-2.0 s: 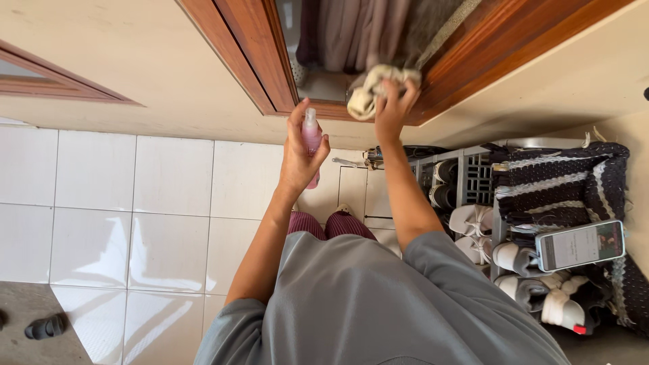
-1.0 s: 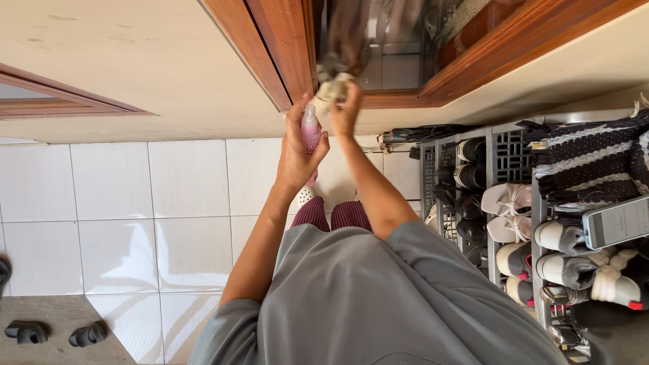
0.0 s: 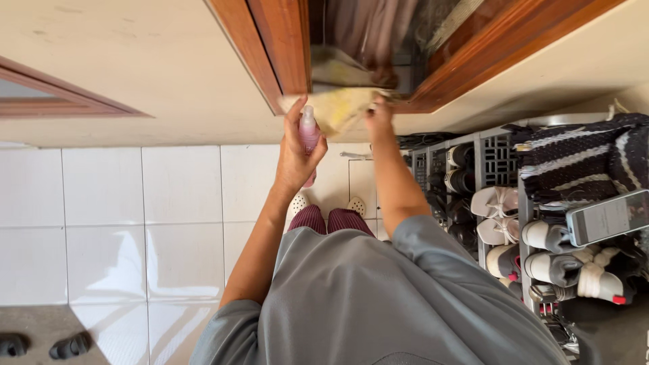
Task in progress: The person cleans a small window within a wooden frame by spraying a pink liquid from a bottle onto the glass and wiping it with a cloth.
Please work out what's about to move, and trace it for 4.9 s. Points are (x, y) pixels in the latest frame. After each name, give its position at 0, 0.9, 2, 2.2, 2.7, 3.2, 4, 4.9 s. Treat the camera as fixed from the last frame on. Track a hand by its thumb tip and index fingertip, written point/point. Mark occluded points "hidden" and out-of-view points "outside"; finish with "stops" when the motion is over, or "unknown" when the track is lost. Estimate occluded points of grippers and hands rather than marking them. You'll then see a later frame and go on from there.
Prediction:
pink spray bottle: (309, 142) (360, 130) (354, 137) (349, 141) (348, 136) (354, 136) (384, 131) (410, 130)
pale yellow cloth: (340, 107) (478, 20) (385, 60) (374, 65) (373, 13) (365, 87) (413, 87) (449, 57)
left hand: (321, 136)/(301, 98) (372, 123)/(352, 82) (365, 126)/(338, 91) (359, 130)/(333, 95) (358, 125)/(331, 90) (366, 126)/(342, 89) (395, 124)/(377, 83) (423, 123)/(407, 80)
right hand: (374, 87)/(377, 83) outside unknown

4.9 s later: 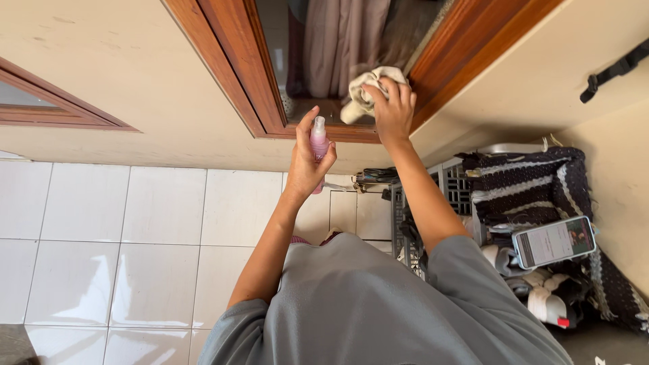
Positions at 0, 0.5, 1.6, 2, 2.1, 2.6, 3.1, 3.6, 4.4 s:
pink spray bottle: (319, 151) (322, 153) (296, 149) (288, 149) (286, 149) (278, 155) (296, 153) (311, 152) (310, 152)
pale yellow cloth: (371, 92) (393, 67) (320, 106) (307, 64) (302, 50) (334, 119) (369, 57) (382, 88) (370, 101)
left hand: (332, 145)/(314, 108) (334, 148)/(316, 112) (308, 142)/(283, 107) (300, 141)/(274, 106) (298, 142)/(272, 107) (290, 145)/(265, 113) (309, 147)/(287, 112) (324, 146)/(305, 110) (322, 144)/(302, 109)
right hand: (376, 98)/(367, 89) (403, 50)/(398, 27) (312, 103)/(298, 90) unknown

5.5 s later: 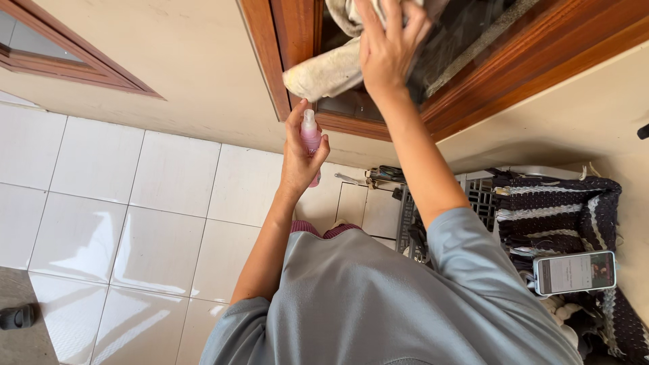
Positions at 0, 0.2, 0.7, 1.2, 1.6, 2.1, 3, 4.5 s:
pink spray bottle: (311, 144) (304, 146) (299, 145) (333, 147) (350, 148) (359, 149) (400, 135) (358, 166)
pale yellow cloth: (345, 53) (338, 73) (356, 97) (378, 99) (445, 80) (411, 117) (426, 147) hidden
left hand: (324, 137)/(302, 101) (315, 138)/(292, 103) (312, 139)/(291, 103) (346, 144)/(332, 105) (364, 144)/(352, 104) (371, 145)/(361, 105) (407, 138)/(413, 110) (370, 162)/(357, 126)
right hand: (366, 25)/(355, 7) (341, 81)/(330, 67) (358, 83)/(351, 73) (383, 103)/(379, 95) (453, 70)/(450, 51) (414, 124)/(411, 114) (436, 157)/(434, 138) unknown

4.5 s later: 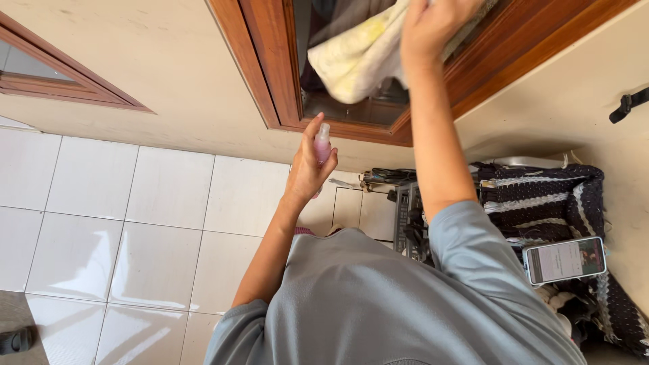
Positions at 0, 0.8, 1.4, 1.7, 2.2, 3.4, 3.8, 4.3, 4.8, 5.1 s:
pink spray bottle: (322, 155) (313, 160) (304, 159) (313, 156) (315, 156) (331, 154) (327, 151) (315, 149) (305, 148) (298, 151)
pale yellow cloth: hidden (319, 55) (327, 77) (336, 69) (387, 75) (374, 107) (391, 73) (348, 93) (327, 56) (331, 102)
left hand: (334, 151)/(317, 116) (327, 157)/(309, 123) (317, 153)/(297, 118) (326, 153)/(309, 117) (329, 153)/(312, 116) (345, 150)/(330, 114) (339, 146)/(324, 108) (329, 144)/(312, 107) (319, 142)/(299, 106) (311, 146)/(291, 110)

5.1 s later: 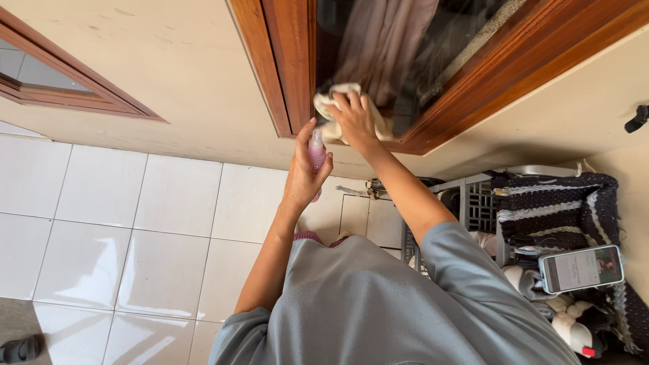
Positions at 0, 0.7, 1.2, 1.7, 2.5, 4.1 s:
pink spray bottle: (316, 161) (314, 160) (319, 158) (326, 160) (346, 167) (326, 164)
pale yellow cloth: (345, 112) (342, 90) (376, 87) (372, 120) (401, 107) (370, 71)
left hand: (329, 156)/(310, 121) (326, 153)/(308, 117) (332, 151)/(317, 114) (338, 155)/(323, 119) (358, 163)/(345, 127) (337, 157)/(318, 123)
right hand: (336, 117)/(328, 101) (338, 90)/(330, 79) (382, 77)/(377, 66) (376, 123)/(371, 115) (418, 112)/(414, 94) (396, 33)/(389, 13)

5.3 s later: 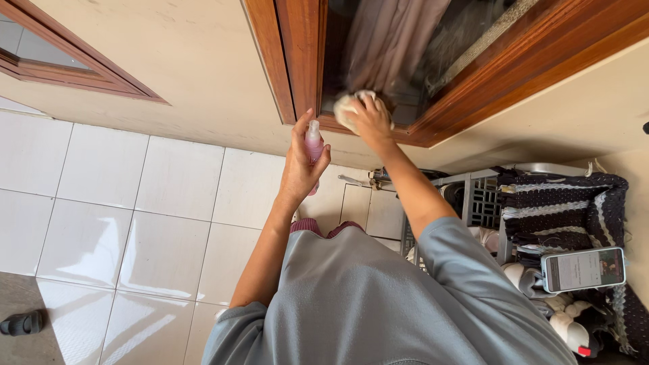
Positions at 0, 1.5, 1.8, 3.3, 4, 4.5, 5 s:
pink spray bottle: (314, 153) (336, 155) (331, 153) (314, 142) (305, 132) (292, 125) (289, 123)
pale yellow cloth: (355, 111) (431, 80) (402, 123) hidden hidden (336, 102) hidden
left hand: (326, 147)/(307, 110) (349, 149)/(333, 112) (342, 148)/(326, 111) (327, 132)/(305, 97) (318, 124)/(296, 86) (306, 118)/(284, 80) (303, 115)/(280, 77)
right hand: (357, 118)/(347, 111) (469, 51)/(473, 28) (407, 124)/(400, 115) unknown

